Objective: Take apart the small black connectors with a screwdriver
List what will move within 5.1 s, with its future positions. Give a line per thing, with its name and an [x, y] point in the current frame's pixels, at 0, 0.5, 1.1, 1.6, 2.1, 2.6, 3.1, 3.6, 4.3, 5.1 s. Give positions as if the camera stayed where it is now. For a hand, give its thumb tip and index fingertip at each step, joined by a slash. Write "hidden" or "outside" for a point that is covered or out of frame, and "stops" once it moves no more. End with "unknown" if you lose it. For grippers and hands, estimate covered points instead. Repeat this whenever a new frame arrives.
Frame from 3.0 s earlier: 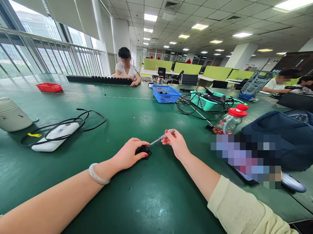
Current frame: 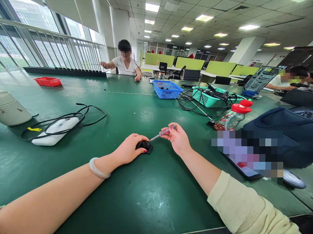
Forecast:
clear-handled screwdriver: [163, 133] [163, 133] [162, 134] [163, 139] [159, 151] [156, 152] [159, 143] [160, 143] [164, 134] [165, 135]
left hand: [145, 149]/[149, 142] [146, 149]/[149, 142] [146, 149]/[149, 143] [147, 149]/[148, 143] [146, 148]/[147, 142] [147, 148]/[147, 142] [147, 149]/[147, 139] [144, 152]/[150, 135] [144, 151]/[150, 142] [146, 153]/[151, 143]
right hand: [168, 125]/[170, 126] [166, 125]/[169, 127] [165, 126]/[167, 128] [163, 136]/[161, 141] [149, 159]/[151, 154] [150, 155]/[151, 153] [154, 145]/[153, 144] [156, 143]/[156, 142] [166, 136]/[168, 124] [164, 135]/[166, 125]

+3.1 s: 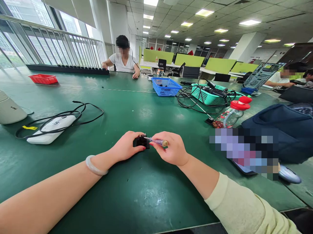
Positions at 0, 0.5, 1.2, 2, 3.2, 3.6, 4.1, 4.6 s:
clear-handled screwdriver: [156, 141] [158, 141] [162, 132] [163, 133] [157, 137] [162, 137] [153, 144] [157, 143]
left hand: [145, 147]/[146, 137] [143, 150]/[148, 133] [142, 149]/[149, 140] [144, 151]/[149, 141] [144, 151]/[149, 141] [145, 152]/[149, 140] [148, 154]/[149, 145] [147, 154]/[150, 143]
right hand: [152, 143]/[151, 142] [154, 141]/[154, 140] [165, 134]/[166, 122] [162, 132]/[164, 122] [153, 138]/[156, 127] [157, 138]/[160, 127] [150, 147]/[149, 140] [154, 144]/[155, 142]

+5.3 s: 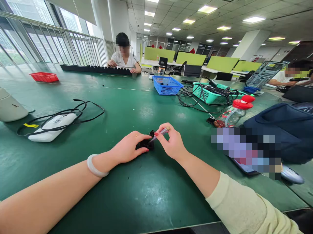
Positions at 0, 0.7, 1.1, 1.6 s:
clear-handled screwdriver: [159, 134] [165, 128] [163, 132] [170, 137]
small black connector housing: [145, 144] [137, 138] [143, 140] [147, 150]
black connector inner block: hidden [146, 145] [146, 144] [152, 148]
left hand: [147, 149]/[151, 138] [139, 138]/[142, 135] [149, 149]/[150, 134] [155, 157]/[156, 145]
right hand: [155, 133]/[159, 135] [163, 126]/[164, 127] [160, 129]/[161, 131] [168, 130]/[168, 133]

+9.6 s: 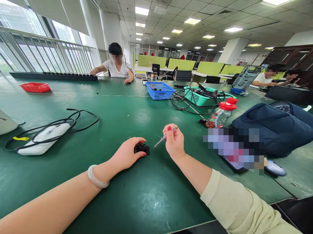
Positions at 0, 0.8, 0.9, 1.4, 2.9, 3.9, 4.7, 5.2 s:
clear-handled screwdriver: [165, 137] [160, 137] [160, 138] [159, 141] [154, 140] [158, 133] stops
right hand: [168, 127]/[165, 134] [161, 130]/[160, 137] [163, 130]/[161, 137] [160, 135]/[159, 142] [153, 142]/[151, 135] [160, 131]/[166, 122] [158, 133]/[163, 124] [160, 126]/[167, 122]

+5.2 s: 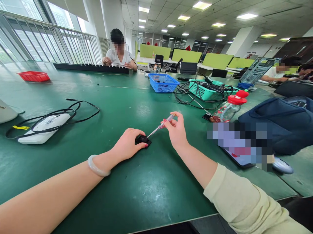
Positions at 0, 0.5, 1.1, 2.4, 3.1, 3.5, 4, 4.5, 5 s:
right hand: [163, 119]/[170, 115] [161, 123]/[167, 116] [160, 122]/[165, 119] [167, 120]/[172, 111] [158, 129]/[157, 117] [157, 131]/[157, 117] [157, 131]/[157, 118] [157, 130]/[158, 115] [158, 129]/[160, 116]

